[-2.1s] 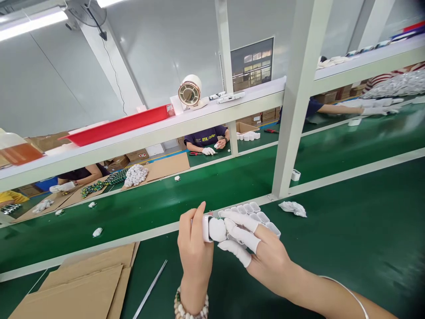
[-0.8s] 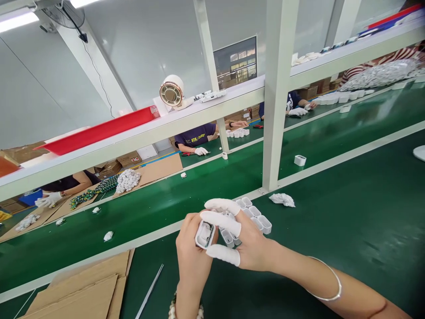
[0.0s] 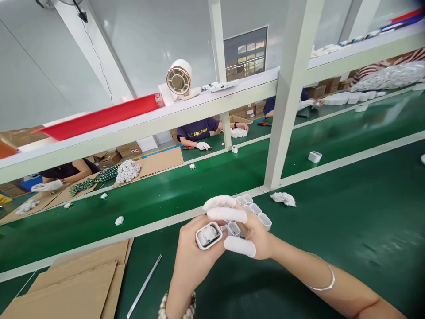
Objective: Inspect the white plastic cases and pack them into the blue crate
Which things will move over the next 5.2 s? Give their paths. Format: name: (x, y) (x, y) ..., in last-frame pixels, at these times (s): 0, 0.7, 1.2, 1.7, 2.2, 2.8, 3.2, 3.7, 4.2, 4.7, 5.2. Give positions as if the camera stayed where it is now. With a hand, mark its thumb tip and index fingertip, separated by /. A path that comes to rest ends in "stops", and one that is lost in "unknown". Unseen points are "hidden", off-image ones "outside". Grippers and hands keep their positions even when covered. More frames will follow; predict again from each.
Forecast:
white plastic case: (209, 236) (200, 232) (190, 200) (203, 195) (232, 187) stops
white plastic case: hidden hidden (226, 235) (226, 235) (226, 235) (225, 236) (224, 238) (229, 244) (226, 249) (224, 246) (218, 265)
white plug insert with circuit board: (120, 221) (120, 221) (120, 221) (120, 221) (120, 221) (120, 221) (120, 221) (120, 221) (170, 227) (236, 236) (229, 259)
left hand: (223, 234)/(225, 231) (200, 238)/(197, 201) (152, 256)/(145, 219) (156, 260)/(161, 233) (227, 250)/(225, 231) (226, 246)/(228, 242) (226, 247)/(228, 247) (233, 257)/(227, 238) (234, 262)/(226, 239) (227, 255)/(224, 237) (219, 258)/(219, 253)
right hand: (222, 248)/(209, 225) (201, 237)/(198, 210) (185, 203)/(188, 197) (195, 194)/(196, 187) (253, 199)/(250, 190) (258, 196)/(250, 193) (260, 196)/(253, 194) (184, 212)/(182, 205) unknown

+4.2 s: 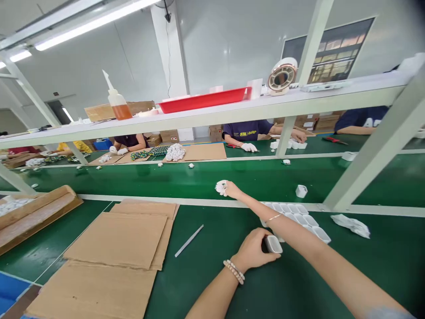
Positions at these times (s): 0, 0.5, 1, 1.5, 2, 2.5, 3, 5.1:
white plastic case: (272, 245) (273, 241) (265, 253) (267, 253) (266, 253) (267, 252) (267, 252) hidden
white plug insert with circuit board: (221, 208) (271, 238) (251, 261) (252, 274) (252, 275) (255, 276) (256, 274) hidden
left hand: (282, 258)/(277, 235) (278, 248)/(277, 232) (269, 247)/(271, 242) (269, 247)/(272, 239) (270, 246)/(271, 238) (268, 246)/(270, 237) (268, 245)/(270, 237) (272, 253)/(257, 219)

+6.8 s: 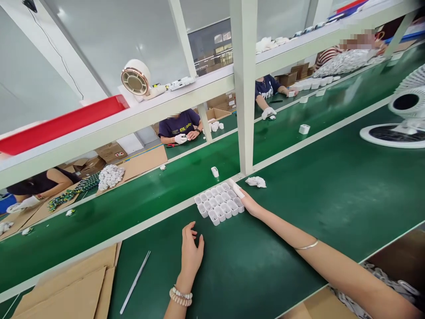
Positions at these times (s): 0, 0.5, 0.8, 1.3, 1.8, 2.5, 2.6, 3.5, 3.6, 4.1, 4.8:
left hand: (200, 235)/(196, 224) (216, 243)/(214, 224) (216, 242)/(214, 223) (216, 240)/(213, 223) (206, 234)/(202, 222) (207, 240)/(205, 225) (207, 241)/(205, 225) (208, 242)/(207, 227) (208, 242)/(207, 227) (207, 240)/(206, 226) (206, 227)/(204, 213)
right hand: (234, 186)/(228, 183) (232, 189)/(228, 185) (232, 188)/(228, 184) (233, 191)/(229, 184) (231, 189)/(229, 182) (259, 183)/(263, 182) (258, 185)/(264, 183) (258, 182)/(261, 185) stops

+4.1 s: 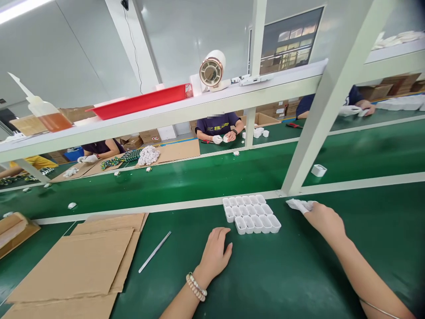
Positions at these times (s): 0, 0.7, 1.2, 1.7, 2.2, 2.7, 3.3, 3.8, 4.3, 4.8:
white plastic case: (230, 215) (229, 215) (223, 226) (222, 237) stops
left hand: (229, 244)/(232, 231) (231, 231)/(232, 216) (223, 230)/(222, 233) (223, 243)/(222, 234) stops
right hand: (306, 210)/(308, 213) (307, 209)/(305, 212) (304, 206)/(309, 211) (302, 206)/(306, 210) (302, 205)/(306, 213) (305, 206)/(311, 208) (307, 207)/(309, 205) (300, 206)/(302, 208) (294, 201)/(299, 202) (297, 203)/(300, 203)

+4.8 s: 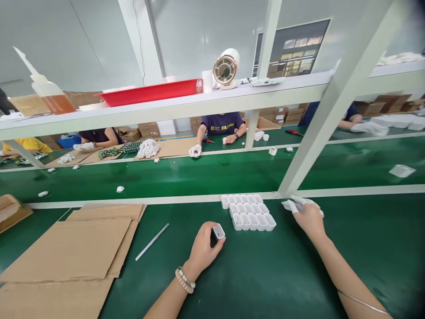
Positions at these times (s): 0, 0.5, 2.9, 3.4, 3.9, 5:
white plug insert with circuit board: (120, 189) (120, 189) (120, 189) (120, 189) (120, 189) (167, 190)
right hand: (292, 204)/(294, 205) (242, 203)/(239, 195) unknown

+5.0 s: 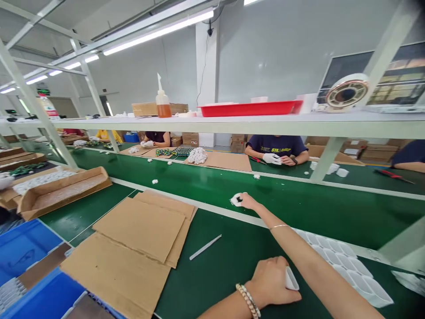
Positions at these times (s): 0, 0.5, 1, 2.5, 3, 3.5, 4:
white plastic case: (291, 279) (286, 274) (288, 282) (300, 302) (300, 304) (296, 297) (301, 304)
white plug insert with circuit board: (236, 200) hidden hidden (333, 314) (331, 314) (326, 306) (324, 312)
left hand: (303, 302)/(289, 271) (299, 301)/(287, 268) (300, 303)/(296, 285) (304, 309)/(305, 300) (306, 314)/(305, 302) (301, 311)/(303, 297) (300, 312)/(305, 300)

